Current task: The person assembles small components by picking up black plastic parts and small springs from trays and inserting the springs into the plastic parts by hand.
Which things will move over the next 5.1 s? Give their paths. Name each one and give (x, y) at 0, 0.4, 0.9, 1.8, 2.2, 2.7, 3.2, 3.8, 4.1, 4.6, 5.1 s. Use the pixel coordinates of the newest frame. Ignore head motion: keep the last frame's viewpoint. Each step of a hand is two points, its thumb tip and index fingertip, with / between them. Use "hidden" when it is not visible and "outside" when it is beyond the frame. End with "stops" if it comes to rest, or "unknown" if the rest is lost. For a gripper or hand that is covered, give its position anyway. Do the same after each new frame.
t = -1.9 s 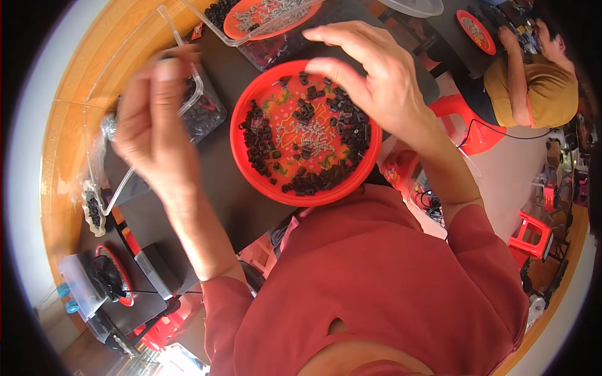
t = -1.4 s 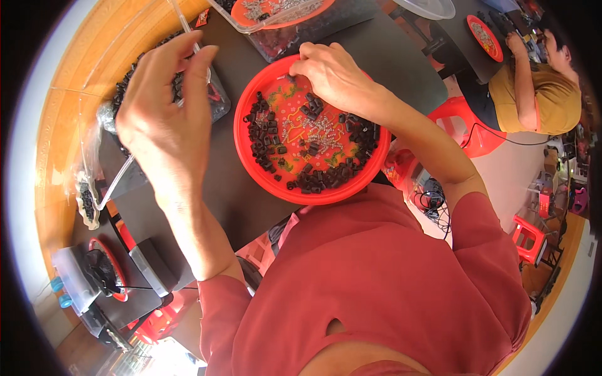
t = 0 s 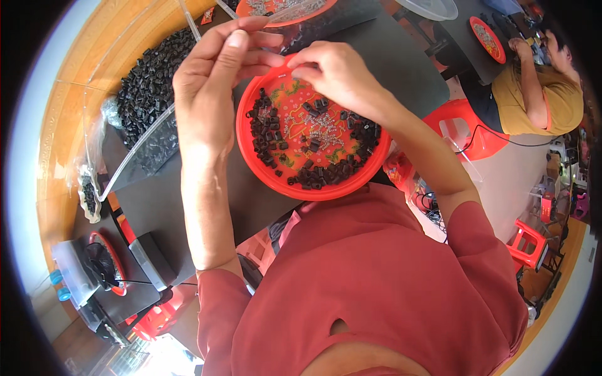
black plastic socket: (252, 42) (218, 35) (259, 45) (287, 52) (262, 45) (227, 37) (200, 33) (167, 35) (153, 37) (168, 34) (276, 51)
small metal spring: hidden (275, 78) (292, 67) (294, 55) hidden hidden hidden hidden hidden hidden hidden
left hand: (244, 35)/(264, 21) (224, 37)/(239, 22) (258, 51)/(259, 33) (273, 50)/(286, 41) (271, 59)/(291, 50) (191, 49)/(221, 19) (174, 47)/(189, 36) (143, 52)/(159, 41) (126, 57)/(145, 52) (136, 51)/(157, 36) (259, 49)/(270, 43)
right hand: (297, 70)/(295, 64) (282, 80)/(287, 77) (298, 73)/(301, 70) (306, 64)/(318, 53) (303, 60)/(305, 41) (331, 99)/(325, 99) (334, 96)/(327, 93) (327, 67)/(323, 65) (324, 63)/(320, 61) (340, 92)/(344, 88) (326, 54)/(333, 45)

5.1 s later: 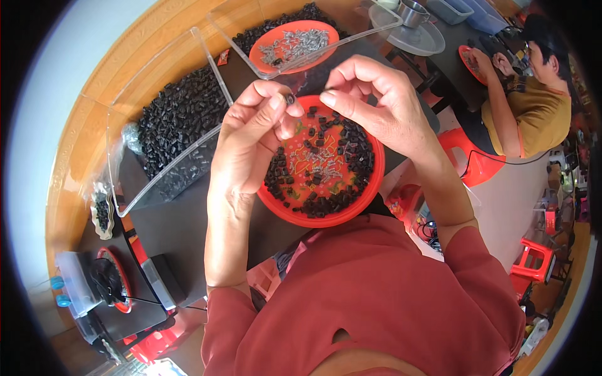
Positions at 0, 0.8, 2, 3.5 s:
black plastic socket: (289, 99) (316, 109) (328, 117) (339, 125)
black plastic cap: hidden (326, 109) (337, 117) (346, 123)
left hand: (276, 97)/(284, 92) (311, 112)/(308, 101) (323, 120)/(320, 107) (337, 130)/(340, 127)
right hand: (327, 100)/(333, 92) (336, 111)/(335, 105) (350, 121)/(340, 116) (349, 132)/(354, 125)

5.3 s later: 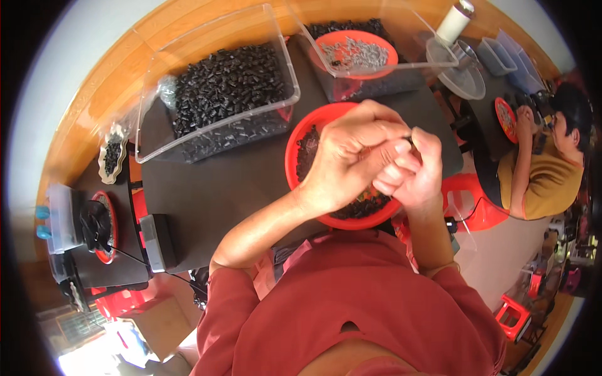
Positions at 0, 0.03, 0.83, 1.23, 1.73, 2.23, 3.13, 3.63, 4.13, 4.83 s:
black plastic socket: hidden hidden hidden (353, 121) (353, 121) (366, 102) (368, 118) (377, 126) (372, 115) (361, 100)
left hand: (402, 148)/(407, 137) (402, 150)/(407, 139) (199, 56)/(200, 28) (243, 46)/(248, 28) (352, 92)/(353, 81) (350, 100)/(359, 90) (365, 109)/(372, 115) (374, 124)/(374, 122) (365, 108)/(369, 111) (348, 94)/(358, 95)
right hand: (420, 123)/(420, 167) (420, 125)/(419, 168) (532, 125)/(501, 136) (359, 116)/(357, 113) (356, 134)/(359, 127) (375, 110)/(381, 103) (388, 147)/(389, 146) (387, 134)/(387, 128) (388, 122)/(388, 120) (384, 134)/(386, 134)

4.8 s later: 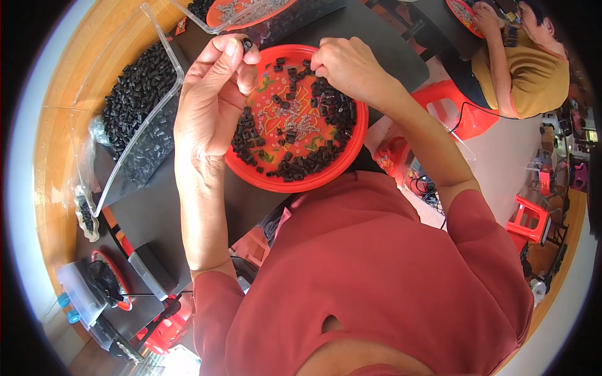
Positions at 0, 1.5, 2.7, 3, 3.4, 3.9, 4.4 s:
black plastic socket: (246, 44) (291, 72) (295, 63) (296, 64) (300, 69) (323, 77) hidden
black plastic cap: hidden (291, 56) (302, 63) (302, 65) (305, 68) hidden hidden
left hand: (225, 46)/(241, 41) (282, 59)/(296, 60) (293, 65)/(292, 61) (292, 69)/(292, 65) (293, 71)/(292, 67) (317, 84)/(316, 81) (106, 70)/(97, 62)
right hand: (321, 68)/(323, 67) (304, 67)/(301, 55) (315, 61)/(310, 67) (308, 67)/(308, 68) (309, 69)/(310, 71) (331, 81)/(331, 85) (329, 60)/(327, 59)

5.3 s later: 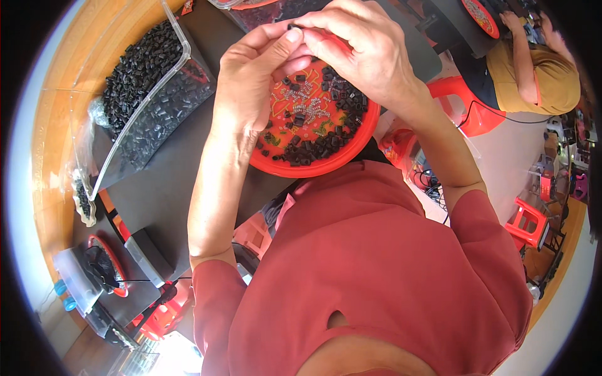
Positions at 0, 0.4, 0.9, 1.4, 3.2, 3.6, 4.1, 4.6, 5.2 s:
black plastic socket: (292, 26) (260, 15) (277, 29) (295, 37) hidden hidden (279, 36) (286, 29) (289, 31)
black plastic cap: hidden hidden hidden hidden hidden hidden (295, 10) (291, 22) (297, 11)
left hand: (289, 32)/(299, 27) (240, 18)/(263, 9) (272, 31)/(285, 19) (289, 40)/(293, 30) (185, 7)/(207, 1) (202, 8)/outside (263, 26)/(282, 25) (276, 28)/(287, 25) (282, 30)/(289, 20)
right hand: (303, 28)/(300, 15) (330, 83)/(331, 78) (328, 83)/(332, 78) (314, 32)/(300, 15) (295, 112)/(295, 111) (290, 117)/(292, 110) (311, 21)/(318, 5) (310, 26)/(293, 14) (313, 18)/(303, 7)

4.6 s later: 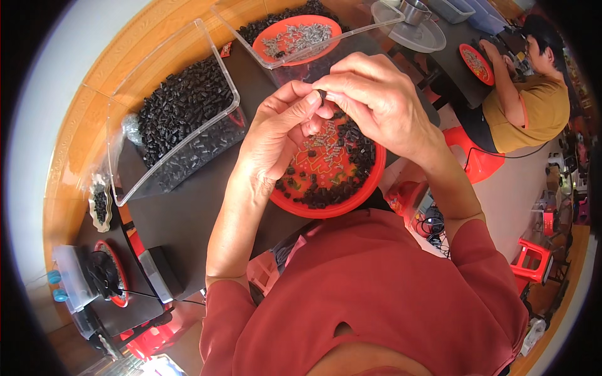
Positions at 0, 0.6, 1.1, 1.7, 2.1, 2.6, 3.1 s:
black plastic socket: (319, 96) (320, 97) (322, 99) (329, 102) (334, 108) (332, 105) (338, 115)
black plastic cap: (324, 92) (328, 82) (329, 95) (334, 100) (341, 106) (338, 103) (345, 115)
left hand: (312, 95)/(319, 93) (315, 96)/(320, 87) (319, 103)/(316, 89) (327, 103)/(337, 107) (337, 114)/(338, 115) (330, 109)/(336, 113) (337, 117)/(342, 119)
right hand: (337, 96)/(326, 86) (339, 89)/(332, 79) (341, 96)/(333, 94) (343, 103)/(338, 103) (348, 109)/(347, 107) (344, 103)/(338, 105) (352, 115)/(349, 112)

